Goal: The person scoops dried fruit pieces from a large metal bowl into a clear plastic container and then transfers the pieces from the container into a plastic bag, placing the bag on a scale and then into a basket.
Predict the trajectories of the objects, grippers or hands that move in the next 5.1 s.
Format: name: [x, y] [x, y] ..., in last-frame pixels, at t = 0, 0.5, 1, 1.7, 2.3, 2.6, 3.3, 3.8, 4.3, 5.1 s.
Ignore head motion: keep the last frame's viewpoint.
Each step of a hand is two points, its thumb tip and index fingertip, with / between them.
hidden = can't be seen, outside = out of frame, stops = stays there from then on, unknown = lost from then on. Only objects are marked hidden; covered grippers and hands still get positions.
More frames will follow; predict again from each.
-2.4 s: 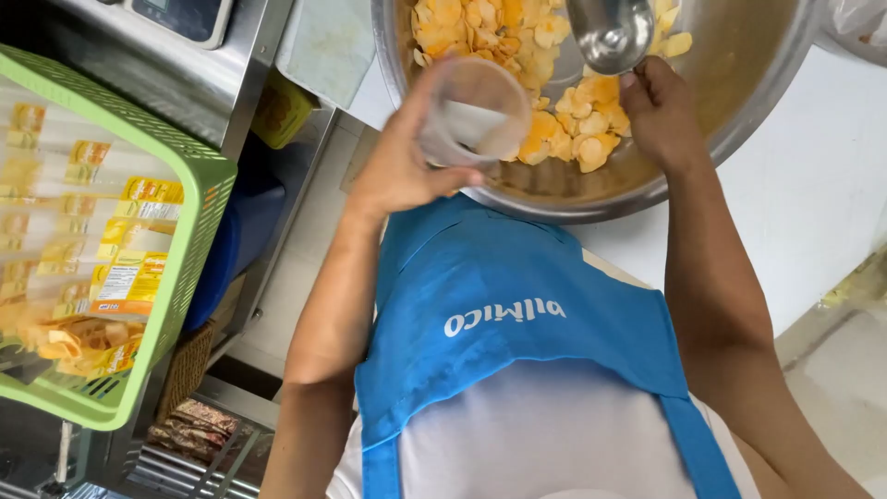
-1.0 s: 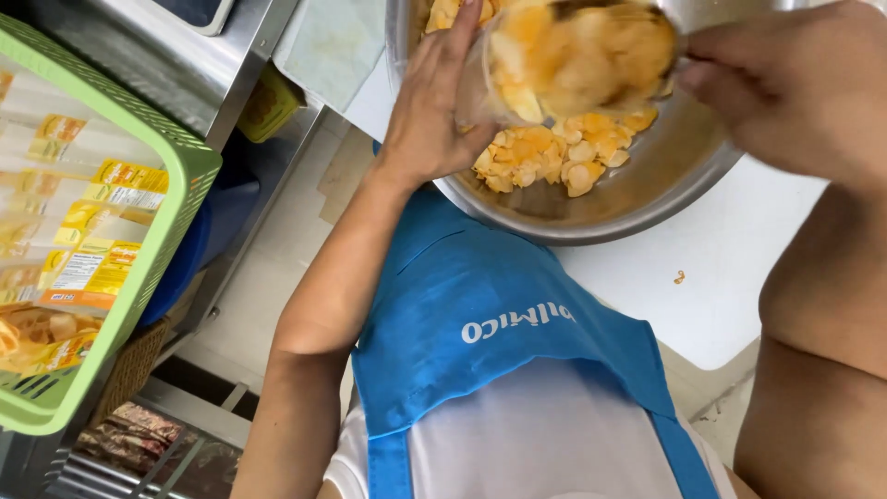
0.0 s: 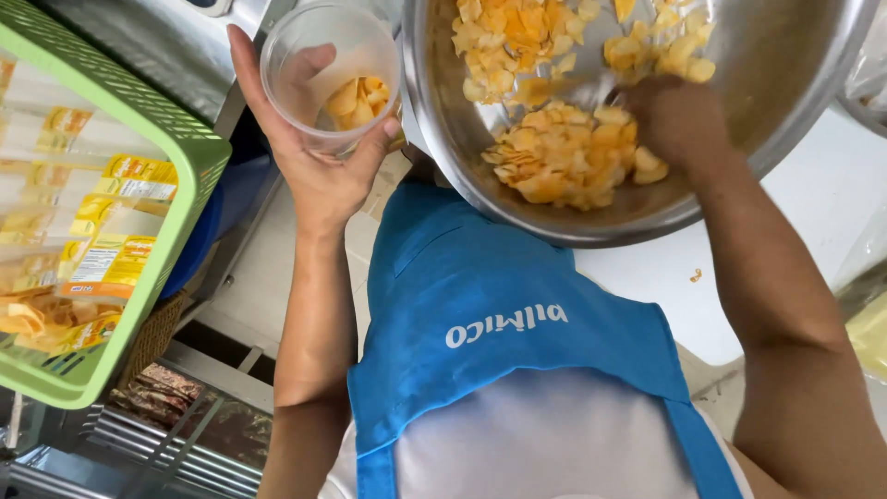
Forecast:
metal scoop: [599, 94] [580, 40] outside [518, 107] [666, 53] [638, 55] [604, 33] [498, 88] [659, 58] outside
clear plastic cup: [330, 75] [335, 57] [328, 70] [350, 95] [471, 68] [537, 65] [405, 77] [395, 81] [458, 72] [520, 70]
clear plastic bag with yellow label: [349, 122] [358, 105] [355, 104] [360, 139] [436, 95] [494, 97] [390, 123] [382, 124] [428, 98] [478, 93]
left hand: [394, 118]/[227, 42] [396, 106]/[238, 17] [391, 112]/[237, 28] [402, 138]/[261, 64] [475, 108]/[397, 22] [531, 113]/[470, 14] [444, 119]/[316, 44] [430, 122]/[304, 57] [474, 120]/[373, 32] [531, 114]/[445, 8]
right hand: [651, 113]/[612, 93] [628, 71]/[618, 51] outside [549, 123]/[541, 117] [777, 89]/[772, 62] [721, 56]/[735, 63] [648, 71]/[638, 77] [526, 121]/[526, 127] [741, 89]/[729, 62] outside/[792, 19]

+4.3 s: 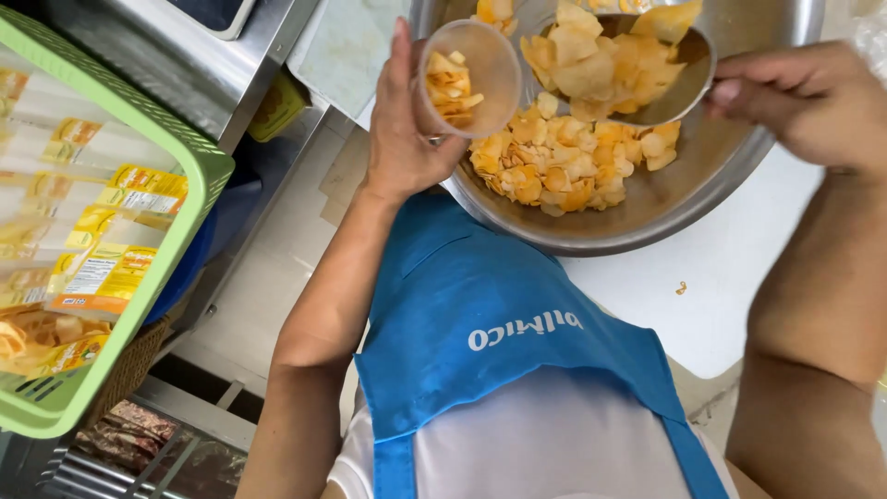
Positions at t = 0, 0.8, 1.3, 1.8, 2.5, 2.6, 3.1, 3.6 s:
metal scoop: [644, 69] outside outside [530, 6] [512, 18] [557, 13] [514, 119] [553, 99]
clear plastic cup: [468, 79] [526, 76] [525, 90] [472, 82] [456, 87] [455, 81] [444, 73] [443, 69]
clear plastic bag with yellow label: [441, 103] [488, 97] [459, 116] [416, 114] [398, 113] [394, 109] [394, 105] [393, 102]
left hand: [480, 126]/[395, 39] [533, 119]/[462, 18] [505, 137]/[438, 26] [458, 143]/[376, 57] [444, 135]/[354, 60] [439, 132]/[347, 59] [436, 125]/[355, 53] [435, 123]/[352, 49]
right hand: [718, 93]/[706, 71] [774, 9]/[760, 27] [565, 39]/[625, 66] [520, 50]/[569, 78] [500, 57]/[558, 89] [535, 47]/[535, 43] [537, 132]/[539, 139] [586, 130]/[578, 131]

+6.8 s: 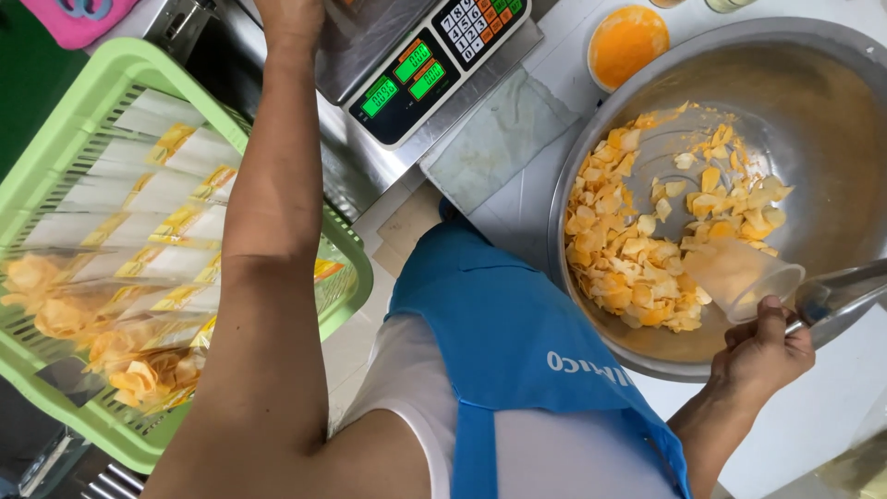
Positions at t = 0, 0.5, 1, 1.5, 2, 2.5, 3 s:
metal scoop: [845, 291] [881, 357] [811, 392] [878, 337] [632, 211] [658, 220] [689, 279]
clear plastic cup: [746, 279] [802, 324] [749, 369] [735, 390] stops
clear plastic bag with yellow label: hidden outside [582, 181] [612, 273] [583, 273] [587, 263] [597, 267]
right hand: [772, 300]/[771, 326] [833, 351]/[823, 375] [754, 382]/[751, 396] [831, 345]/[839, 341] [650, 239]/[645, 239] [678, 262]/[670, 255] [782, 316]/[778, 281]

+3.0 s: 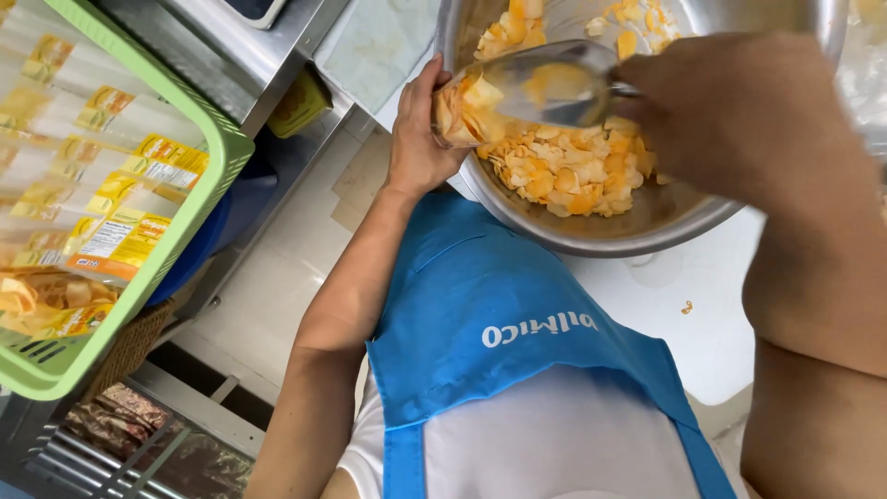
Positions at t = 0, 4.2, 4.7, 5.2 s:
metal scoop: [541, 86] [592, 32] [823, 157] [783, 283]
clear plastic bag with yellow label: [466, 111] hidden [30, 260] [30, 260]
right hand: [634, 101]/[632, 71] [618, 86]/[612, 94] [846, 136]/[847, 138] [724, 287]/[728, 301]

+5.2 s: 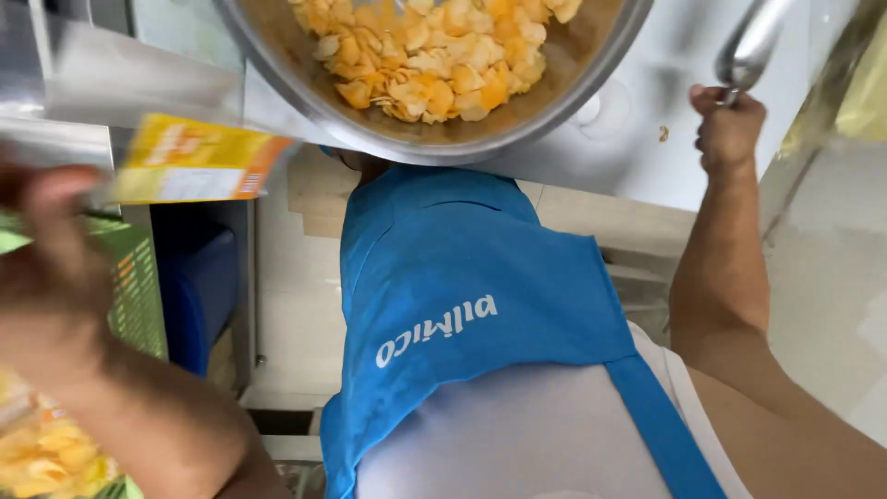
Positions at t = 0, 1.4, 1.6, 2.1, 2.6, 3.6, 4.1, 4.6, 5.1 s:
metal scoop: [753, 42] outside outside [446, 10] [475, 27] outside outside [421, 20] [416, 49]
clear plastic cup: [599, 111] [437, 71] [438, 95] [290, 71] [240, 49] outside [321, 5] [260, 30] [272, 29]
clear plastic bag with yellow label: [187, 146] [381, 151] [392, 166] [296, 117] [278, 81] [317, 47] [263, 63] [229, 77] [229, 80]
left hand: [112, 147]/[89, 146] [419, 125]/[345, 24] [439, 164]/[380, 37] [337, 123]/outside [300, 82]/outside [368, 46]/outside [330, 55]/outside [283, 63]/[61, 19] [288, 63]/[74, 24]
right hand: [692, 84]/[703, 96] [445, 36]/[489, 43] [439, 66]/[472, 72] outside [518, 20]/[511, 19] outside unknown

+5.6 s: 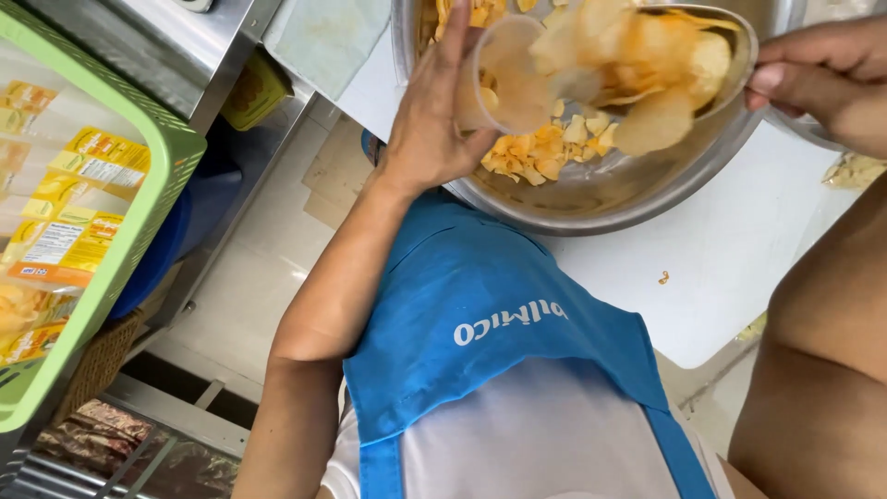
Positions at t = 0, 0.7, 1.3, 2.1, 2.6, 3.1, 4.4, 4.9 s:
metal scoop: [672, 62] [609, 54] [503, 149] [646, 55] [604, 47] hidden outside outside
clear plastic cup: [516, 76] [464, 95] [445, 73] [505, 72] [521, 55] [537, 69] [496, 68] [473, 60]
clear plastic bag with yellow label: [475, 104] [429, 120] [424, 113] [472, 93] [483, 79] [493, 98] [455, 104] [419, 101]
left hand: [515, 120]/[453, 15] [474, 127]/[375, 37] [469, 115]/[364, 29] [507, 113]/[447, 16] [520, 92]/outside [538, 106]/[478, 2] [502, 113]/[435, 7] [458, 127]/[379, 27]
right hand: [746, 69]/[731, 70] [669, 77]/[663, 80] [536, 168]/[536, 176] [718, 63]/[710, 81] [701, 26]/[715, 45] unknown

